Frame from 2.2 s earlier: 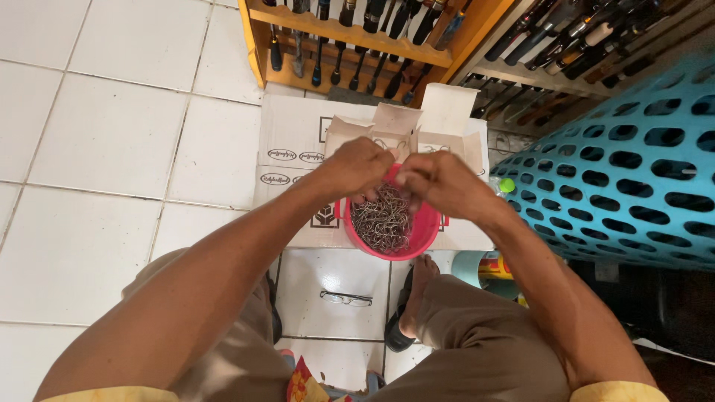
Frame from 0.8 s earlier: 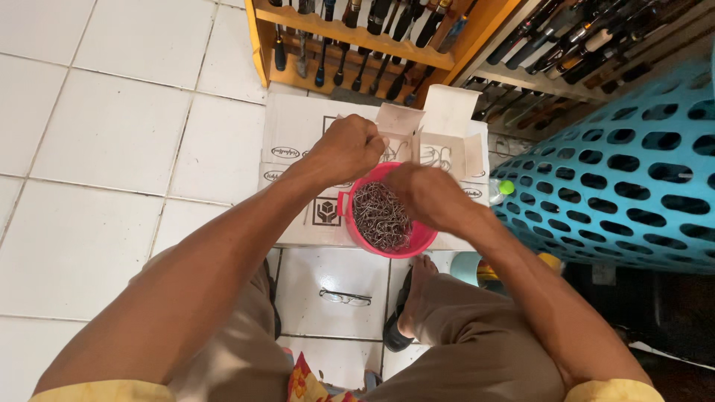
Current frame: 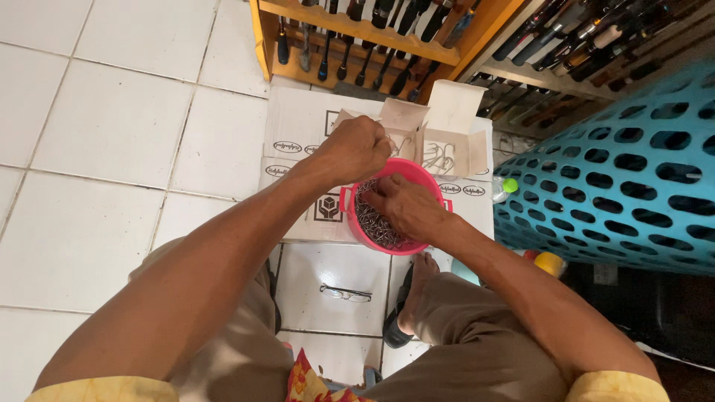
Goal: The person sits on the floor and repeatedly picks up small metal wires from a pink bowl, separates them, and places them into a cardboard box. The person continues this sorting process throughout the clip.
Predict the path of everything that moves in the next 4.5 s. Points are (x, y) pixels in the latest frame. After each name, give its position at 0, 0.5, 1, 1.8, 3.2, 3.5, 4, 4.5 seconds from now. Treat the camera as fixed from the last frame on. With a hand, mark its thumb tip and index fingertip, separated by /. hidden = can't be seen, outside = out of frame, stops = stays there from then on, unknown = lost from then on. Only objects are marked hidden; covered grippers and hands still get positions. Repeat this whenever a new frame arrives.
left hand: (384, 143)/(382, 162) (385, 147)/(382, 164) (385, 148)/(384, 164) (384, 144)/(383, 163) (406, 166)/(391, 195) (388, 171)/(377, 192) (410, 153)/(410, 177) (407, 161)/(411, 175)
right hand: (380, 204)/(370, 201) (379, 210)/(375, 201) (382, 205)/(378, 205) (405, 202)/(403, 200) (398, 197)/(394, 186) (418, 192)/(408, 197) (418, 176)/(402, 180) (418, 175)/(404, 169)

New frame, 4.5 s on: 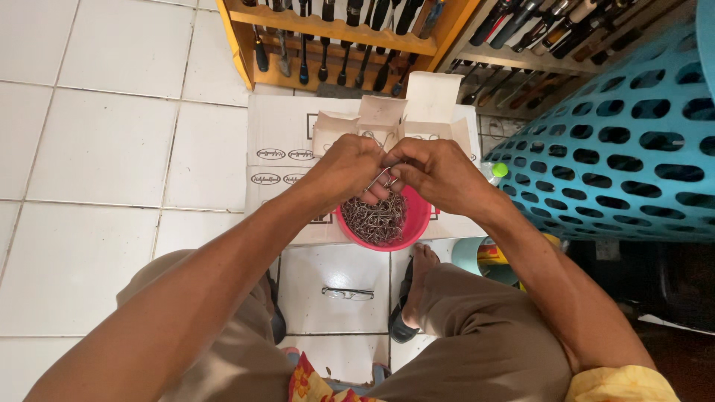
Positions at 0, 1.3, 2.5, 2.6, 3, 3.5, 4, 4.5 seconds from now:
silver fishing hook: (375, 179) (362, 143) hidden hidden hidden hidden hidden hidden
silver fishing hook: (390, 182) (426, 137) hidden hidden hidden hidden hidden hidden
left hand: (385, 158)/(392, 170) (358, 150)/(376, 152) (361, 149)/(379, 155) (361, 151)/(379, 157) (363, 154)/(379, 161) (360, 155)/(376, 159) (366, 156)/(372, 163) (373, 180)/(376, 187)
right hand: (397, 170)/(383, 166) (436, 134)/(428, 120) (381, 199)/(375, 199) (380, 199)/(375, 199) (380, 201)/(374, 199) (378, 202)/(375, 198) (379, 187)/(373, 190) (388, 178)/(379, 185)

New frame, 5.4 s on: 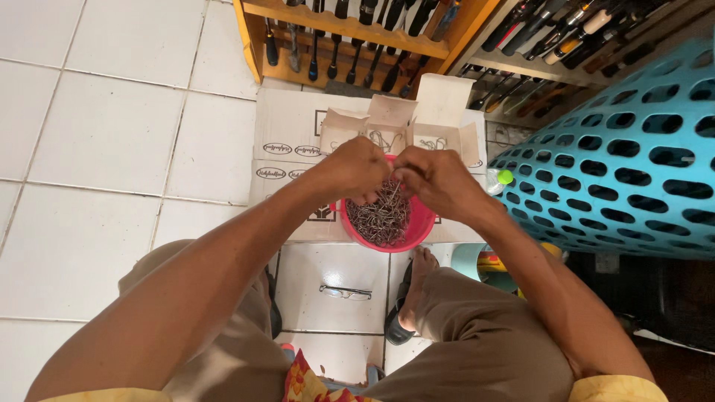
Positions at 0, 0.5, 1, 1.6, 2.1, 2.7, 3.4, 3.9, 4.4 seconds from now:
silver fishing hook: hidden (387, 168) (377, 149) (380, 146) (378, 146) (379, 147) (377, 149) stops
silver fishing hook: (394, 185) (388, 183) (428, 143) (439, 143) (435, 143) hidden hidden hidden hidden
left hand: (385, 170)/(387, 180) (395, 144)/(399, 167) (376, 154)/(381, 152) (376, 146)/(387, 149) (374, 147)/(387, 150) (373, 145)/(385, 149) (375, 149)/(388, 152) stops
right hand: (399, 172)/(388, 172) (395, 168)/(390, 167) (441, 133)/(440, 132) (446, 143)/(445, 141) (444, 135)/(439, 135) (387, 212)/(378, 210) (392, 192)/(384, 189) (376, 197)/(377, 197) (370, 203)/(372, 204)

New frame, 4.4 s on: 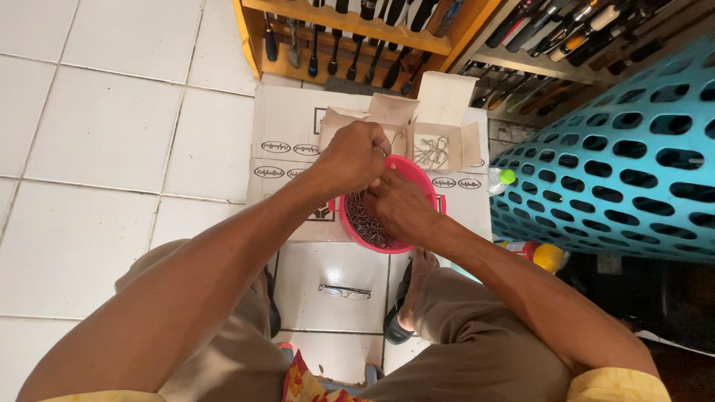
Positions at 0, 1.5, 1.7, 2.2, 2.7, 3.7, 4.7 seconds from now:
silver fishing hook: (381, 152) hidden hidden hidden hidden (354, 121) hidden
left hand: (377, 151)/(389, 157) (375, 156)/(386, 162) (375, 156)/(385, 162) (374, 157)/(386, 164) (374, 159)/(384, 165) (350, 121)/(363, 121) (372, 153)/(378, 160)
right hand: (370, 203)/(372, 203) (381, 222)/(378, 215) (370, 217)/(369, 211) (379, 218)/(370, 214) (396, 200)/(394, 195) (384, 219)/(379, 220) (392, 203)/(388, 199)

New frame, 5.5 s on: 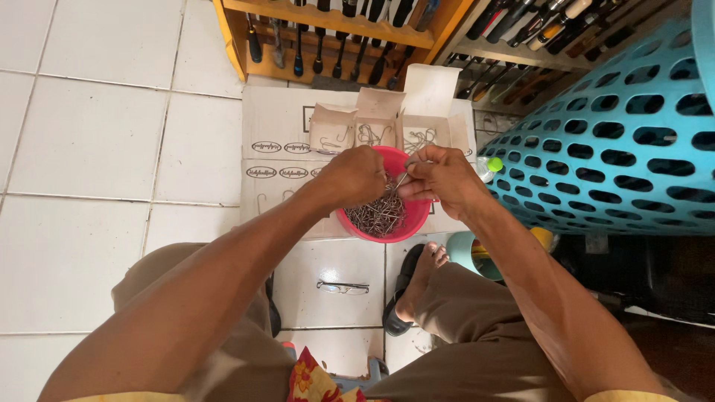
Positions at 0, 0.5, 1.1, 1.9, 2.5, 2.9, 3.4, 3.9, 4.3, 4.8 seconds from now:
silver fishing hook: (401, 180) (401, 171) hidden hidden (384, 174) (386, 175) (390, 173) (394, 178) (449, 145) (433, 143)
left hand: (382, 180)/(381, 188) (385, 183)/(390, 186) (383, 170)/(382, 179) (371, 178)/(372, 186) (372, 162)/(373, 178) (388, 155)/(389, 167) (382, 171)/(385, 179) (392, 148)/(393, 168) (382, 154)/(385, 158) (380, 158)/(384, 161)
right hand: (410, 169)/(406, 167) (412, 167)/(409, 162) (397, 190)/(393, 192) (394, 185)/(389, 183) (396, 190)/(391, 186) (387, 190)/(387, 186) (396, 166)/(390, 164) (394, 171)/(391, 167) (455, 133)/(455, 131) (443, 131)/(438, 132)

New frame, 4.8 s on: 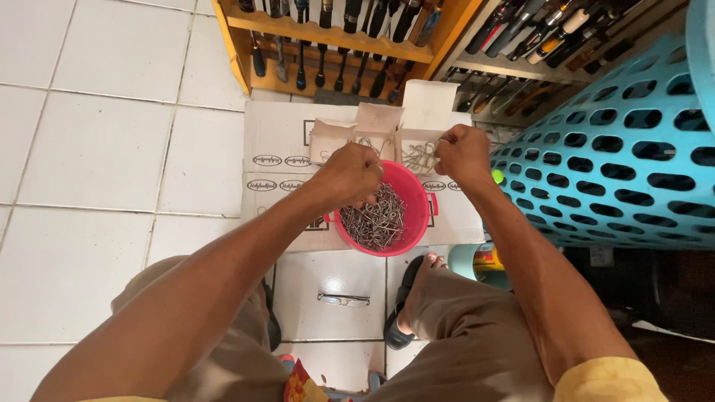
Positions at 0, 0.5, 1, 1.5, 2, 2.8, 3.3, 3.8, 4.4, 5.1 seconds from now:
silver fishing hook: hidden hidden hidden hidden hidden (378, 157) (364, 142) (351, 127) hidden hidden
silver fishing hook: (432, 156) (415, 144) hidden hidden hidden hidden hidden hidden hidden hidden
silver fishing hook: hidden hidden hidden hidden hidden (370, 184) (394, 141) (388, 135) hidden hidden
left hand: (378, 172)/(383, 175) (367, 171)/(372, 175) (363, 162)/(371, 169) (359, 159)/(367, 164) (362, 165)/(367, 170) (380, 151)/(383, 175) (361, 150)/(365, 161) (349, 146)/(356, 152) (348, 142)/(354, 152) (355, 149)/(362, 158)
right hand: (442, 144)/(437, 146) (425, 143)/(415, 138) (398, 147)/(386, 141) (373, 206)/(368, 198) (380, 203)/(371, 203) (375, 183)/(375, 179) (397, 146)/(394, 142) (398, 138)/(393, 135) (377, 177)/(367, 176) (389, 227)/(393, 226)

